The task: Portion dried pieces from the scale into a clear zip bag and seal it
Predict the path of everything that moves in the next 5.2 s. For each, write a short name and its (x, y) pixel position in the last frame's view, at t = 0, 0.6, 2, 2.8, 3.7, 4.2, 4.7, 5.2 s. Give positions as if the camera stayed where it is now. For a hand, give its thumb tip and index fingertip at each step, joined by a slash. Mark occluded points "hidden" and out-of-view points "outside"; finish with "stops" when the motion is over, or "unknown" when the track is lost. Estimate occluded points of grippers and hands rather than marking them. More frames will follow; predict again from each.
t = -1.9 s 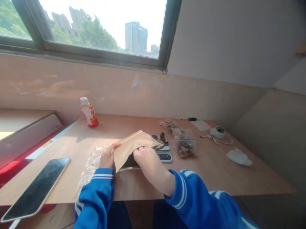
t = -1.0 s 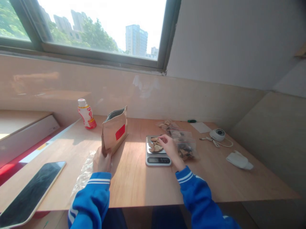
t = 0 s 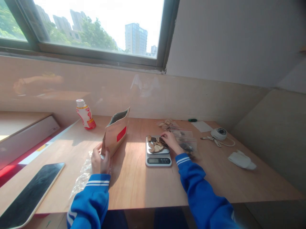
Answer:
clear zip bag: (84, 175) (84, 175) hidden (112, 182) (149, 164) (144, 158) (143, 162) (143, 163)
right hand: (163, 137)/(161, 136) (166, 134)/(163, 133) (182, 167)/(176, 165) (145, 170)/(139, 166) (151, 172)/(152, 175) (165, 148)/(165, 142) (161, 150)/(158, 146) (164, 147)/(160, 147)

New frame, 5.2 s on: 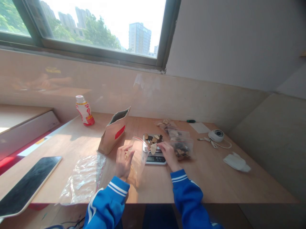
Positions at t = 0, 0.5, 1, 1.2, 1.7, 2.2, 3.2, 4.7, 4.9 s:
pale dried slice: (153, 148) (145, 146) hidden hidden hidden hidden hidden hidden hidden
small bunch of brown dried pieces: hidden hidden (155, 147) (156, 146) (166, 141) hidden hidden hidden hidden
right hand: (160, 145)/(156, 146) (146, 141)/(144, 135) (153, 148)/(155, 141) (154, 147)/(156, 143) (163, 140)/(162, 138) (144, 139)/(141, 134) (147, 148)/(147, 147) (149, 148)/(151, 142) (150, 146)/(151, 141)

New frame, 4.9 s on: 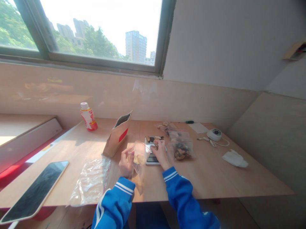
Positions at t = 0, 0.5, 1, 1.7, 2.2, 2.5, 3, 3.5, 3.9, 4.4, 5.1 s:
clear zip bag: (139, 162) (139, 161) (137, 161) (138, 162) (137, 163) (138, 163) (137, 163) (138, 164) (135, 165) (140, 158) (150, 165)
small bunch of dark dried pieces: (155, 146) (144, 140) hidden hidden hidden hidden hidden hidden hidden hidden hidden
dark-edged dried slice: (149, 140) (149, 140) (149, 140) (149, 140) (148, 139) (149, 140) (152, 141) (140, 143) hidden hidden hidden
left hand: (132, 152)/(130, 148) (133, 152)/(130, 148) (132, 152)/(131, 148) (133, 152)/(131, 148) (132, 152)/(130, 148) (132, 152)/(130, 148) (132, 152)/(131, 148) (132, 152)/(129, 148) (129, 155)/(124, 153) (131, 161)/(129, 153) (139, 156)/(139, 156)
right hand: (152, 147)/(153, 142) (143, 141)/(143, 132) (156, 143)/(154, 138) (153, 138)/(152, 138) (150, 136)/(147, 133) (148, 141)/(146, 137) (154, 140)/(152, 140) (144, 143)/(142, 141) (143, 154)/(146, 143) (152, 154)/(149, 152) (162, 158)/(157, 155)

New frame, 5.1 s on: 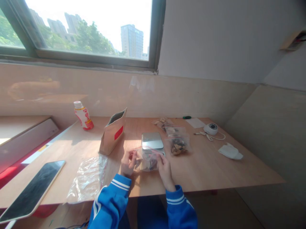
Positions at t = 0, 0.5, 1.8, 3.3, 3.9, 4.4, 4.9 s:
right hand: (157, 154)/(153, 151) (163, 153)/(161, 153) (163, 153)/(161, 154) (155, 156)/(154, 154) (155, 156)/(154, 157) (153, 157)/(150, 157) (153, 157)/(152, 159)

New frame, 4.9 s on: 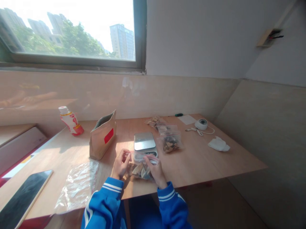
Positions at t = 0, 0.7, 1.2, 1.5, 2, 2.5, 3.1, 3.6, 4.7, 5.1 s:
left hand: (130, 154)/(130, 155) (131, 155)/(131, 156) (133, 155)/(133, 156) (136, 155)/(136, 156) (138, 156)/(137, 157) (140, 157)/(139, 157) (141, 159)/(139, 162) (136, 154)/(138, 154) (135, 156)/(134, 159) (136, 157)/(134, 159)

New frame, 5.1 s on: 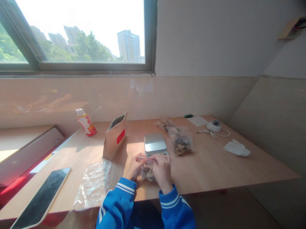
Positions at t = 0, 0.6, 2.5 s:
clear zip bag: (147, 169) (149, 168) (184, 152)
left hand: (148, 158)/(146, 161) (141, 153)/(144, 156) (118, 145)/(103, 139)
right hand: (153, 158)/(148, 162) (155, 159)/(152, 161) (186, 160)/(187, 150)

